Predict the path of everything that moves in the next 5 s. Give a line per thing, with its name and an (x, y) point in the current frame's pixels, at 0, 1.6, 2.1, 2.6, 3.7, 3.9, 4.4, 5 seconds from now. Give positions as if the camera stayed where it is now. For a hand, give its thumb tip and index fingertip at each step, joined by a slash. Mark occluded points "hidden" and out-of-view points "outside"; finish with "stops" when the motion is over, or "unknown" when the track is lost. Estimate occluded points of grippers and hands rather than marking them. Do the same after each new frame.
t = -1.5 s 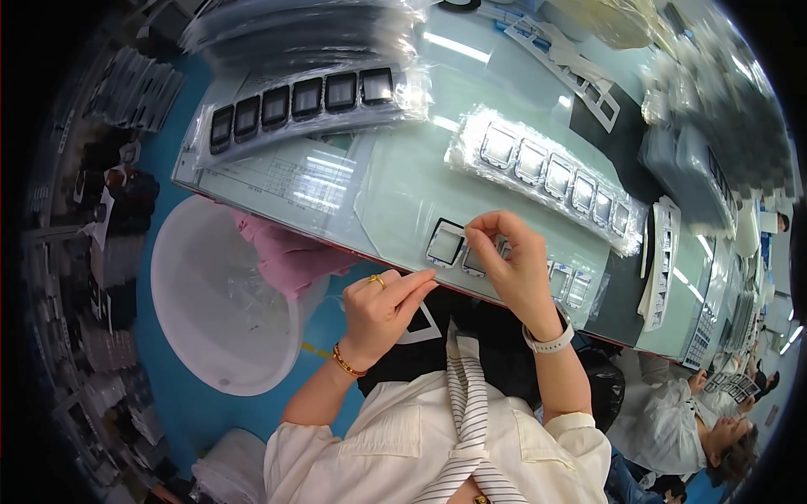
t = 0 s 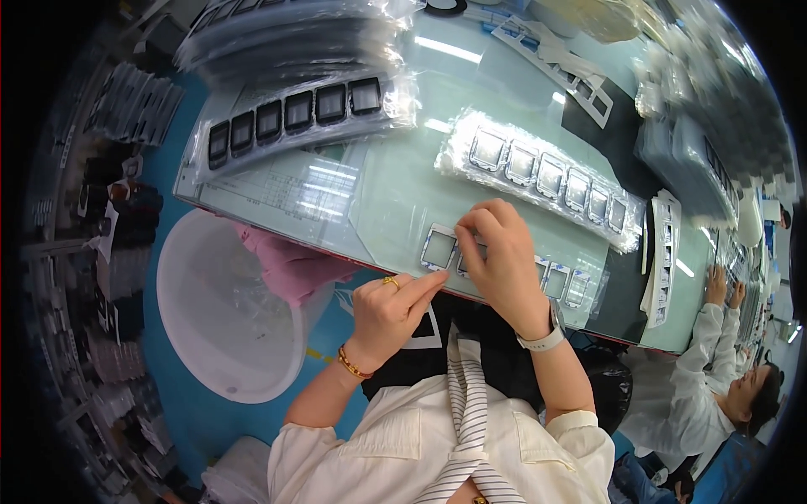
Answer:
clear strip of six screen frames: (511, 267) (511, 267) (511, 267) (511, 267) (511, 267) (511, 267) (523, 274) (557, 182)
clear protective film: hidden (286, 193) (291, 200) (351, 183) (516, 269) (505, 266) (521, 273) (552, 180)
white adhesive gasket: (439, 248) (439, 248) (439, 248) (439, 248) (439, 248) (442, 250) (451, 254) (479, 151)
left hand: (435, 286)/(442, 274) (194, 187)/(202, 182) (210, 198)/(217, 197) (135, 214)/(183, 238) (494, 278)/(518, 237) (437, 256)/(435, 202) (422, 256)/(410, 185) (459, 137)/(439, 151)
right hand: (461, 231)/(466, 227) (606, 368)/(611, 358) (614, 357)/(619, 340) (626, 281)/(621, 278) (535, 298)/(556, 259) (536, 299)/(572, 253) (588, 306)/(597, 310) (620, 210)/(618, 221)

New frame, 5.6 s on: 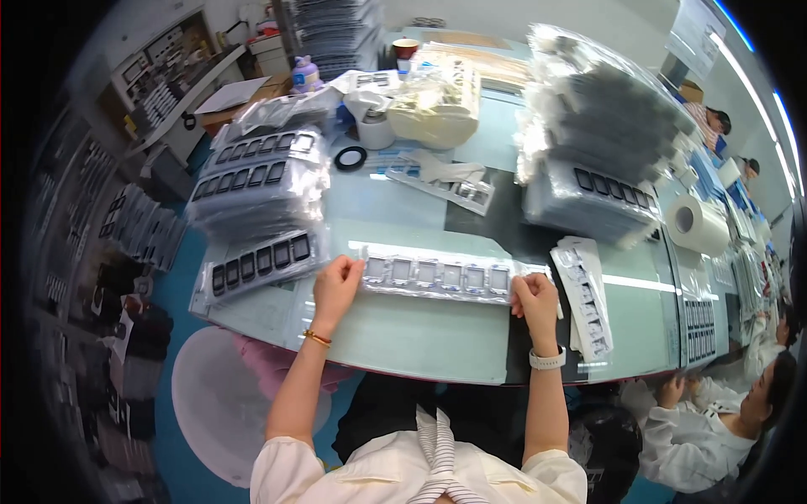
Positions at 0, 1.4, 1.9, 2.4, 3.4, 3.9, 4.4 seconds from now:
clear strip of six screen frames: (257, 262) (355, 327) (424, 341) stops
clear protective film: hidden (356, 327) (420, 341) (424, 342) (360, 313) (272, 316) (254, 307)
left hand: (359, 262)/(353, 274) (406, 349)/(408, 312) (485, 381)/(494, 358) (489, 374)/(494, 370) (359, 319)/(369, 316) (223, 318)/(229, 300) (185, 311)/(195, 294)
right hand: (514, 277)/(517, 286) (479, 355)/(480, 353) (503, 374)/(507, 373) (501, 377)/(506, 376) (506, 350)/(513, 351) (517, 350)/(525, 352) (573, 331)/(579, 327)

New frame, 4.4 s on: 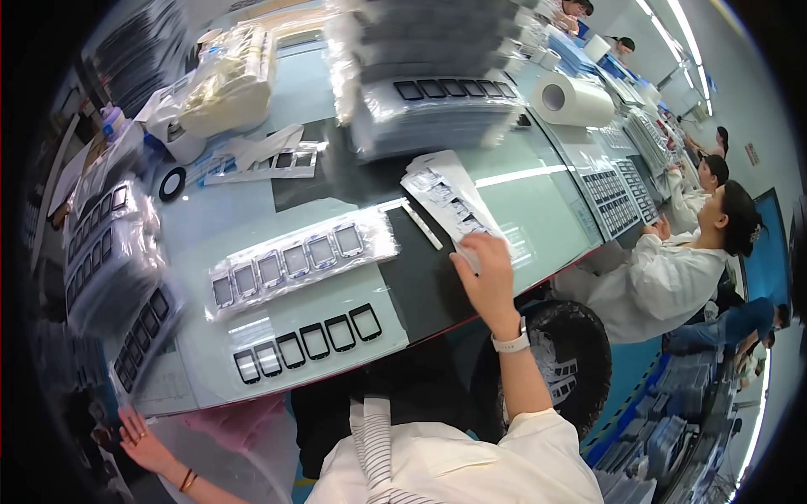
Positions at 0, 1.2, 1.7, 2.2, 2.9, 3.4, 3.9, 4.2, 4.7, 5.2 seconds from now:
white die-cut adhesive backing sheet: (456, 212) (357, 385) (354, 393) (362, 396) (353, 393) stops
white adhesive gasket: hidden hidden (383, 371) (376, 318) (372, 321) stops
left hand: (120, 425)/(116, 404) (354, 375)/(356, 345) (359, 374)/(363, 360) (376, 371)/(372, 363) (376, 365)/(372, 347) (373, 364)/(371, 347) (372, 363)/(370, 342) (371, 362)/(370, 343) (368, 363)/(372, 343) (369, 366)/(380, 339)
right hand: (458, 256)/(464, 248) (396, 361)/(386, 347) (395, 355)/(394, 350) (390, 305)/(389, 301) unknown

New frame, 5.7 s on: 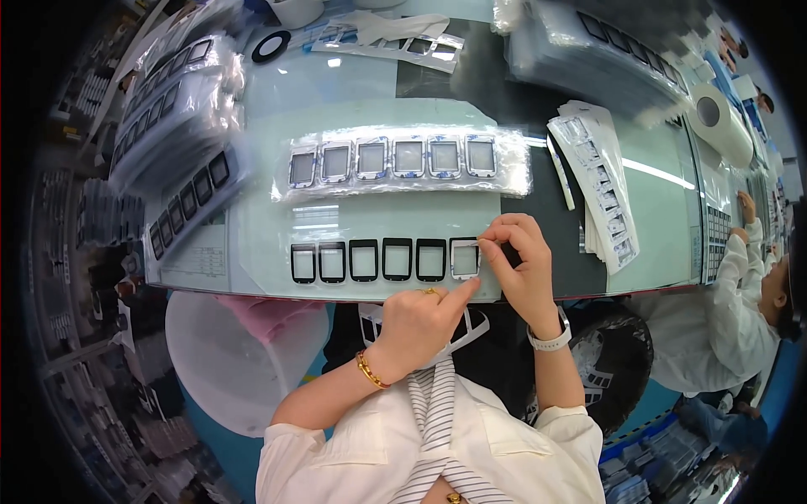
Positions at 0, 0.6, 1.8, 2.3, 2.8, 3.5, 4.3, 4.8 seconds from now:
white die-cut adhesive backing sheet: (425, 331) (423, 331) (401, 347) (407, 336) (409, 334) (407, 335) (411, 336) (402, 341)
white adhesive gasket: hidden hidden (453, 296) (434, 262) stops
left hand: (459, 300)/(476, 281) (462, 304)/(476, 282) (408, 310)/(405, 306) (423, 306)/(424, 291) (422, 305)/(425, 287) (433, 306)/(439, 287) (435, 300)/(444, 285) (426, 314)/(421, 276)
right hand: (486, 243)/(488, 238) (482, 237)/(484, 230) (470, 289)/(470, 287) (454, 245)/(454, 240) (454, 245)/(453, 241) (453, 248)/(453, 242) (453, 246)/(450, 237) (461, 293)/(444, 269)

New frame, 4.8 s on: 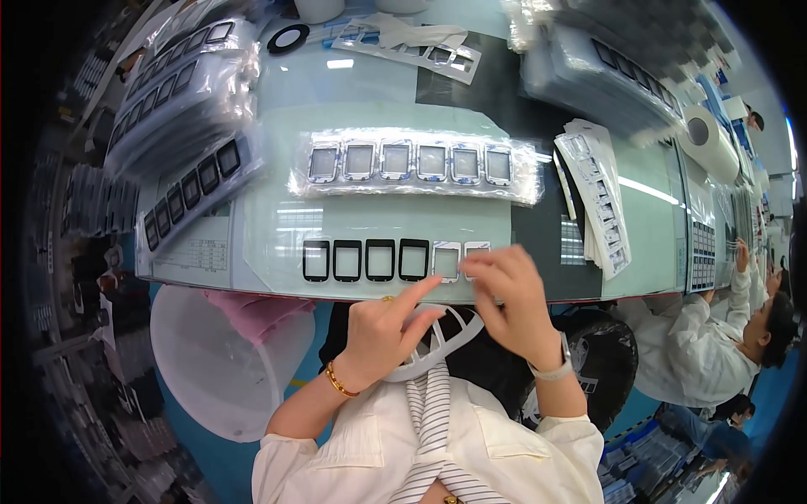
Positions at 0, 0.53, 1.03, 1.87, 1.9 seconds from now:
white die-cut adhesive backing sheet: (416, 340) (411, 349) (391, 347) (416, 332) (416, 332)
white adhesive gasket: hidden (432, 336) (419, 342) (417, 263) (417, 263)
left hand: (439, 314)/(438, 276) (411, 327)/(410, 320) (382, 307)/(380, 310) (404, 305)/(405, 292) (404, 305)/(405, 292)
right hand: (474, 294)/(461, 270) (453, 321)/(449, 313) (442, 347)/(440, 344) (437, 246)/(438, 243) (437, 246)/(438, 243)

